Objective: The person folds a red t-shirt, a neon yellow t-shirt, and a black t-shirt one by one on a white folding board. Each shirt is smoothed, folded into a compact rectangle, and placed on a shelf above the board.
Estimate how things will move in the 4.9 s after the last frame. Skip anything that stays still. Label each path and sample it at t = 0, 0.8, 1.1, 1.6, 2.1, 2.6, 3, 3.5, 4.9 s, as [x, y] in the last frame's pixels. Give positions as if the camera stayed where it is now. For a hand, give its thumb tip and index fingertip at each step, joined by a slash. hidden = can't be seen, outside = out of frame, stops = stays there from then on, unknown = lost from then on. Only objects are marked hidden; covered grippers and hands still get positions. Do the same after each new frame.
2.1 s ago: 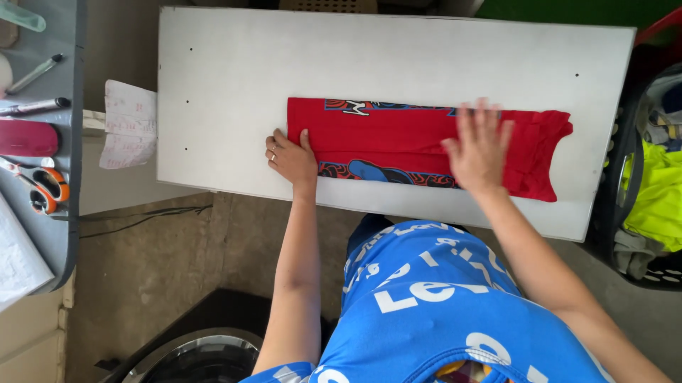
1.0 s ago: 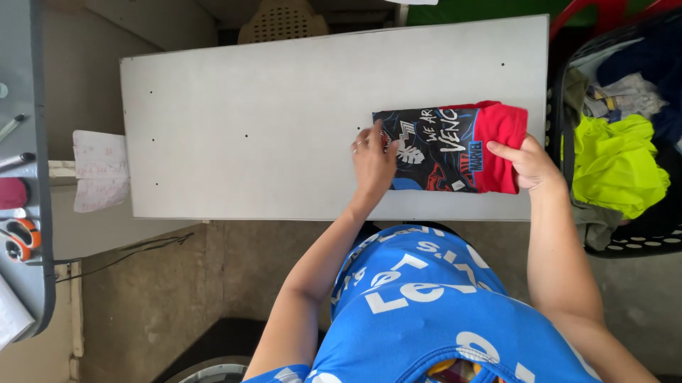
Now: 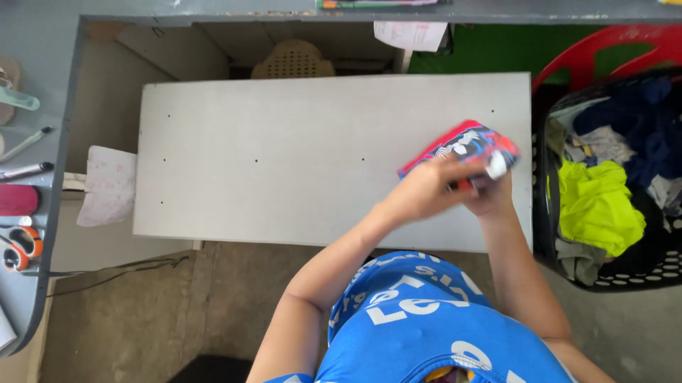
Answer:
red t-shirt with Venom print: [464, 151] [416, 166] [426, 182] [437, 4] outside outside outside stops
neon yellow RUN t-shirt: [600, 207] [600, 207] [600, 207] [600, 207] hidden hidden hidden [593, 183] [357, 84]
left hand: [470, 194]/[484, 164] [398, 168]/[378, 156] [405, 180]/[394, 156] [390, 4]/outside outside outside outside [531, 140]/[541, 135] [264, 133]/[256, 106]
right hand: [510, 148]/[467, 148] [440, 173]/[457, 163] [453, 184]/[451, 167] [492, 8]/outside outside outside outside [537, 166]/[544, 158] [394, 119]/[395, 116]

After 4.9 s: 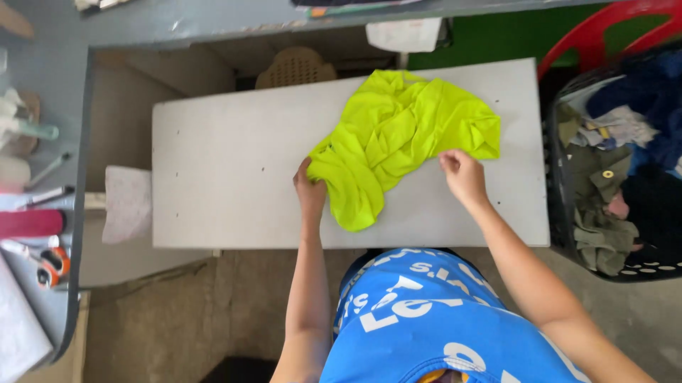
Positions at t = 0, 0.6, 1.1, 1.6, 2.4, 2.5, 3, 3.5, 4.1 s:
neon yellow RUN t-shirt: [400, 133] [427, 125] [543, 219] [652, 370] [585, 353] [583, 349] outside [616, 367] [554, 339]
left hand: [317, 184]/[307, 160] [406, 206]/[397, 169] [504, 218]/[510, 229] [559, 290]/[553, 294] [523, 263]/[531, 273] [532, 273]/[538, 278] outside/[572, 349] [543, 332]/[563, 321] [503, 298]/[521, 272]
right hand: [439, 161]/[439, 158] [428, 173]/[432, 182] [569, 264]/[556, 255] [671, 380]/[671, 368] [596, 369]/[593, 363] [582, 353]/[587, 355] [519, 301]/[521, 294] [548, 317]/[550, 309] [528, 304]/[520, 290]

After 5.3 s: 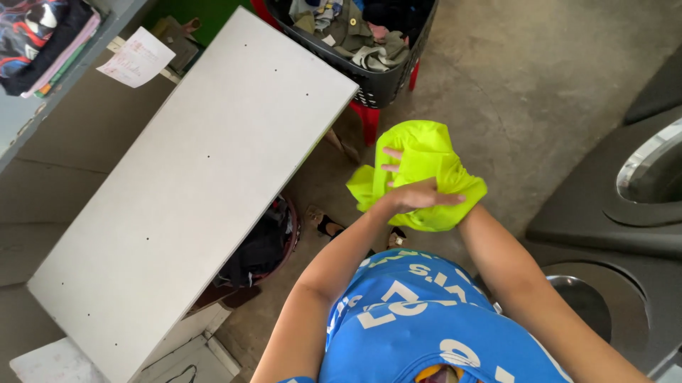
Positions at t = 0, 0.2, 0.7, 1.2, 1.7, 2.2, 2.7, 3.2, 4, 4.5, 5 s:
neon yellow RUN t-shirt: [421, 172] [416, 182] [397, 178] [412, 164] [444, 175] [436, 160] [426, 155] [419, 164] [341, 211] [295, 234] [224, 241]
left hand: [463, 201]/[469, 193] [391, 149]/[403, 160] [397, 145]/[421, 153] [355, 151]/[337, 156] [339, 124]/[347, 120] [354, 117]/[359, 103] [327, 106]/[334, 100] [326, 102]/[334, 91] [258, 191]/[266, 168] [204, 252]/[216, 225] [133, 291]/[151, 263]
right hand: [433, 150]/[402, 135] [412, 163]/[399, 158] [416, 201]/[416, 176] [492, 142]/[474, 137] [554, 168]/[556, 155] [542, 147]/[535, 140] [542, 160]/[544, 155] [551, 177]/[542, 165] [433, 186]/[426, 187] [364, 165]/[338, 179] [235, 101]/[225, 96]

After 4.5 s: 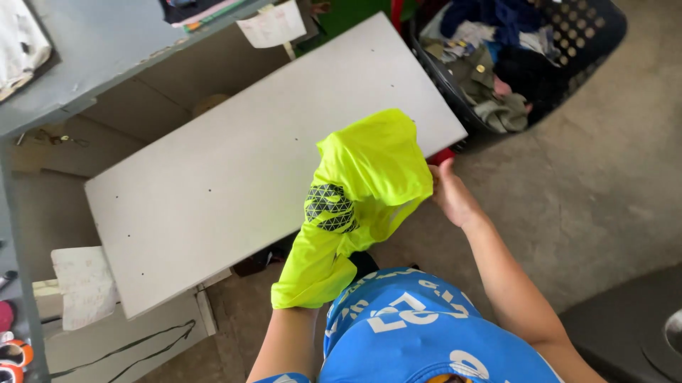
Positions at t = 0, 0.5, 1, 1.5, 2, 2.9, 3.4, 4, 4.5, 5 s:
neon yellow RUN t-shirt: [357, 197] [297, 177] [314, 176] [325, 181] [238, 74] [262, 85] [287, 143] [283, 146] [289, 150] [295, 155]
left hand: [276, 179]/[295, 164] [198, 187]/[222, 174] [195, 215]/[220, 212] [198, 206]/[201, 209] [108, 175]/[117, 172] [130, 166]/[133, 165] [194, 227]/[189, 224] [197, 239]/[198, 241] [206, 244]/[202, 248] [214, 261]/[204, 260]
right hand: [445, 161]/[414, 167] [375, 71]/[370, 66] [399, 88]/[398, 85] [399, 67]/[399, 69] [398, 20]/[403, 22] [390, 15]/[388, 11] [413, 123]/[412, 118] [409, 120]/[413, 120] [416, 133]/[421, 129] [435, 153]/[439, 148]

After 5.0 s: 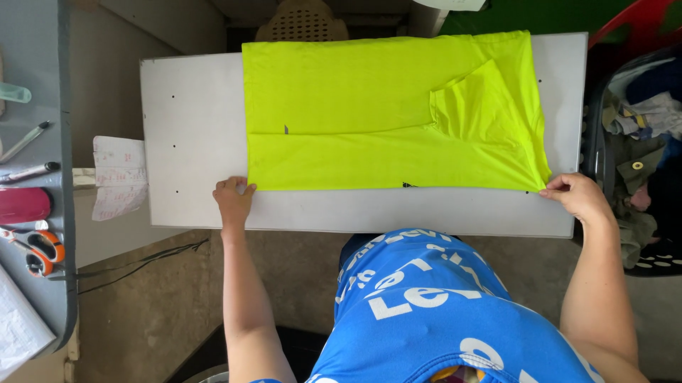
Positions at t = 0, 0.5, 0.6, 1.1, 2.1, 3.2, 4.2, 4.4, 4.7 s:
neon yellow RUN t-shirt: [394, 115] [397, 112] [396, 116] [391, 129] [395, 126] [397, 141] [392, 165] stops
left hand: [254, 187]/[243, 181] [292, 136]/[269, 123] [292, 142]/[265, 130] [376, 134]/[355, 119] [427, 186]/[443, 181] [263, 95]/[265, 78] [250, 177]/[255, 162] [240, 176]/[245, 159] [263, 175]/[264, 154]
right hand: [543, 193]/[550, 188] [494, 135]/[515, 114] [495, 144]/[515, 122] [497, 120]/[510, 105] [532, 172]/[523, 164] [515, 49]/[526, 48] [520, 172]/[524, 165] [527, 170]/[533, 165] [507, 177]/[514, 172]

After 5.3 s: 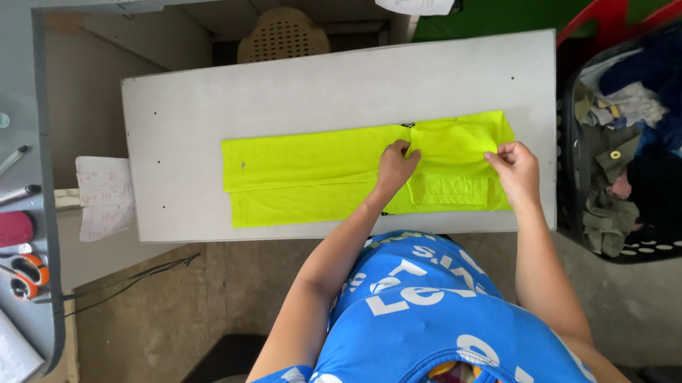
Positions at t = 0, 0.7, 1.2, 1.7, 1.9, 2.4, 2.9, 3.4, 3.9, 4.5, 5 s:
neon yellow RUN t-shirt: [368, 173] [369, 170] [370, 171] [367, 173] [371, 174] [398, 170] [434, 159] [434, 164] [430, 136] [401, 148] [405, 156]
left hand: [420, 150]/[409, 145] [374, 139]/[373, 129] [338, 145]/[322, 124] [235, 177]/[211, 178] [240, 175]/[226, 183] [319, 166]/[318, 152] [423, 167]/[417, 149] [385, 162]/[368, 158] [453, 209]/[467, 197] [373, 152]/[352, 142] [379, 147]/[384, 127]
right hand: [486, 152]/[495, 153] [501, 114]/[510, 118] [479, 125]/[498, 105] [416, 154]/[428, 125] [364, 199]/[355, 172] [502, 146]/[468, 144] [499, 154]/[489, 148] [484, 155]/[491, 142] [508, 111]/[446, 102] [428, 129]/[447, 125] [439, 140]/[436, 118]

